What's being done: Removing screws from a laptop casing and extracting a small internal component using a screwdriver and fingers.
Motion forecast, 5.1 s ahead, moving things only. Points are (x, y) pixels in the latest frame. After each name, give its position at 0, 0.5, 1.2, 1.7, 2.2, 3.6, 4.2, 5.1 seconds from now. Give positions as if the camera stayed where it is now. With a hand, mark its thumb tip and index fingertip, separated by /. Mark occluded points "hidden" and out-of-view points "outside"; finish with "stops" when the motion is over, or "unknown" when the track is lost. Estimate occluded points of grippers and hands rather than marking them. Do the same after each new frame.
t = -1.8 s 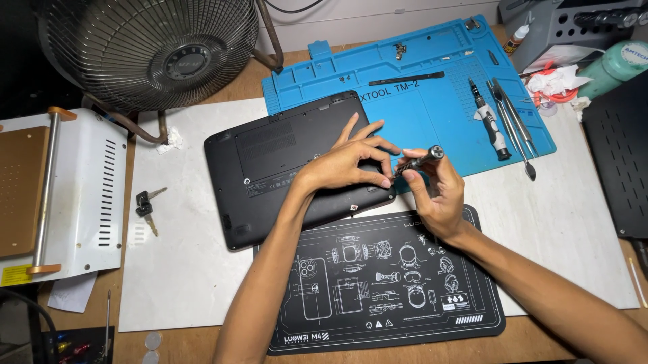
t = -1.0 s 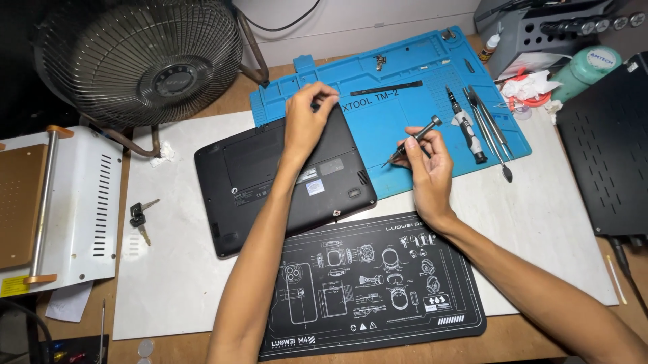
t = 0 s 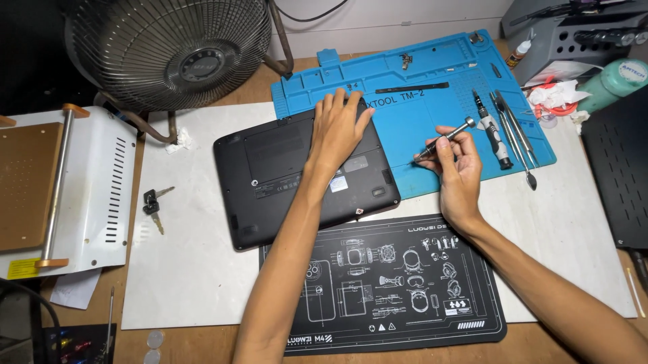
black and silver precision screwdriver: (441, 142) (433, 106) (390, 111) (392, 118) (389, 123) (389, 125) (391, 125) (389, 119)
right hand: (443, 138)/(439, 130) (425, 105)/(431, 94) (377, 122)/(381, 107) (373, 129)/(388, 122) (374, 130)/(381, 124) (370, 131)/(381, 124) (373, 130)/(380, 124) (375, 131)/(394, 104)

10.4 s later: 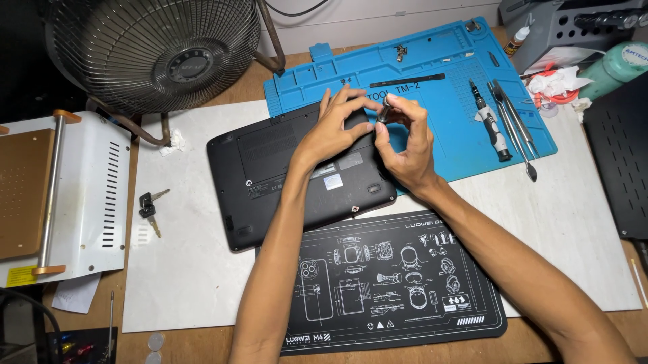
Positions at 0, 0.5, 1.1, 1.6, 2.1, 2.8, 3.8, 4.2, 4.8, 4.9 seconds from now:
left hand: (375, 128)/(379, 109) (376, 152)/(376, 139) stops

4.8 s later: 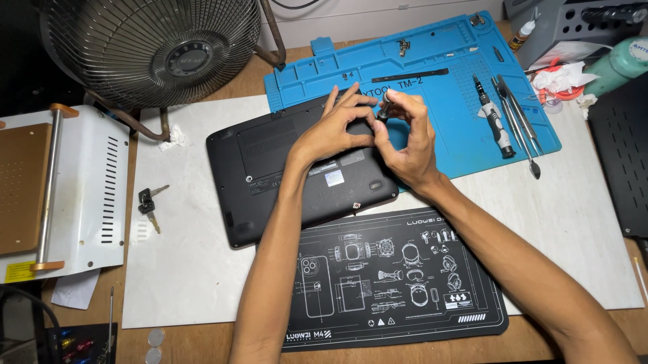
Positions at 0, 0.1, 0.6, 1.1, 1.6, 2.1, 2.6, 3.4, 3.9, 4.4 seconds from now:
black and silver precision screwdriver: (384, 109) (383, 113) (384, 110) (384, 109) (383, 109) (390, 111) (391, 109) (394, 105) stops
right hand: (380, 121)/(392, 91) (377, 122)/(390, 93) (379, 121)/(390, 92) (381, 121)/(391, 93) (380, 121)/(390, 93) (387, 119)/(401, 91) (384, 118)/(404, 91) (386, 114)/(409, 84) (386, 112)/(411, 82) (388, 109)/(413, 75)

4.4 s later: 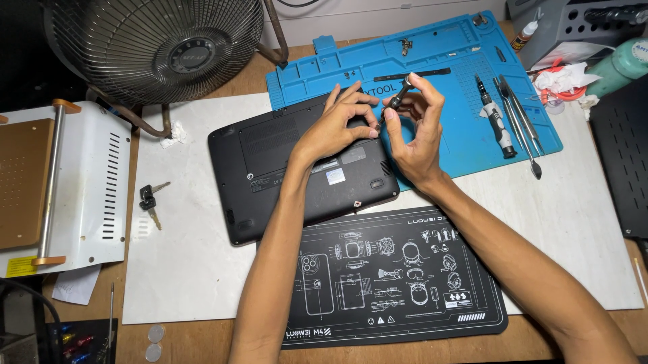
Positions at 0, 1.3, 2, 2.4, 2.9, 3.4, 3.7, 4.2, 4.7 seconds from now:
right hand: (390, 108)/(415, 73) (389, 109)/(414, 73) (389, 108)/(416, 73) (390, 107)/(417, 72) (390, 107)/(417, 72) (394, 106)/(424, 74) (403, 99)/(435, 66) (401, 101)/(431, 67) (398, 102)/(428, 70)

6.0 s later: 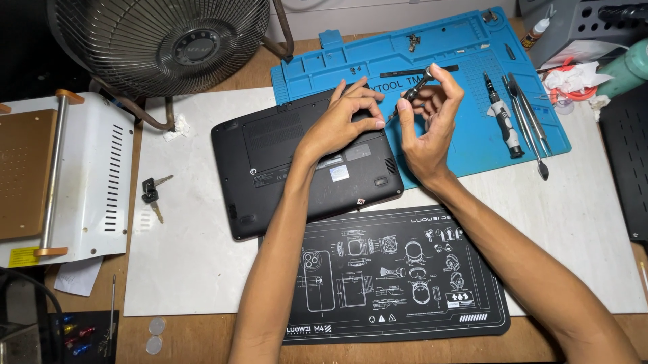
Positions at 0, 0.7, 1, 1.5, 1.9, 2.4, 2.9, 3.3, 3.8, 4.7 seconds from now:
black laptop: (307, 162) (307, 162) (307, 162) (307, 162) (307, 162) (307, 162) (307, 162) (306, 159) (311, 165) (317, 182)
black and silver precision screwdriver: (412, 93) (413, 93) (413, 93) (414, 93) (413, 94) (413, 94) (413, 92) (414, 92) (430, 85) (429, 88)
tiny black screw: (386, 124) (386, 125) (385, 125) (386, 124) (385, 124) (380, 113) (364, 88) (352, 69) stops
left hand: (386, 124)/(381, 129) (387, 123)/(380, 129) (386, 123)/(381, 128) (387, 123)/(382, 128) (387, 123)/(382, 127) (381, 111)/(375, 108) (354, 72)/(353, 71) (359, 84)/(353, 85) (377, 97)/(374, 93) (394, 131)/(393, 123)
right hand: (404, 100)/(431, 70) (403, 101)/(432, 71) (404, 101)/(432, 71) (404, 101)/(433, 72) (403, 101)/(432, 71) (405, 99)/(435, 67) (409, 97)/(439, 64) (410, 97)/(441, 65) (429, 88)/(467, 57) (427, 91)/(466, 58)

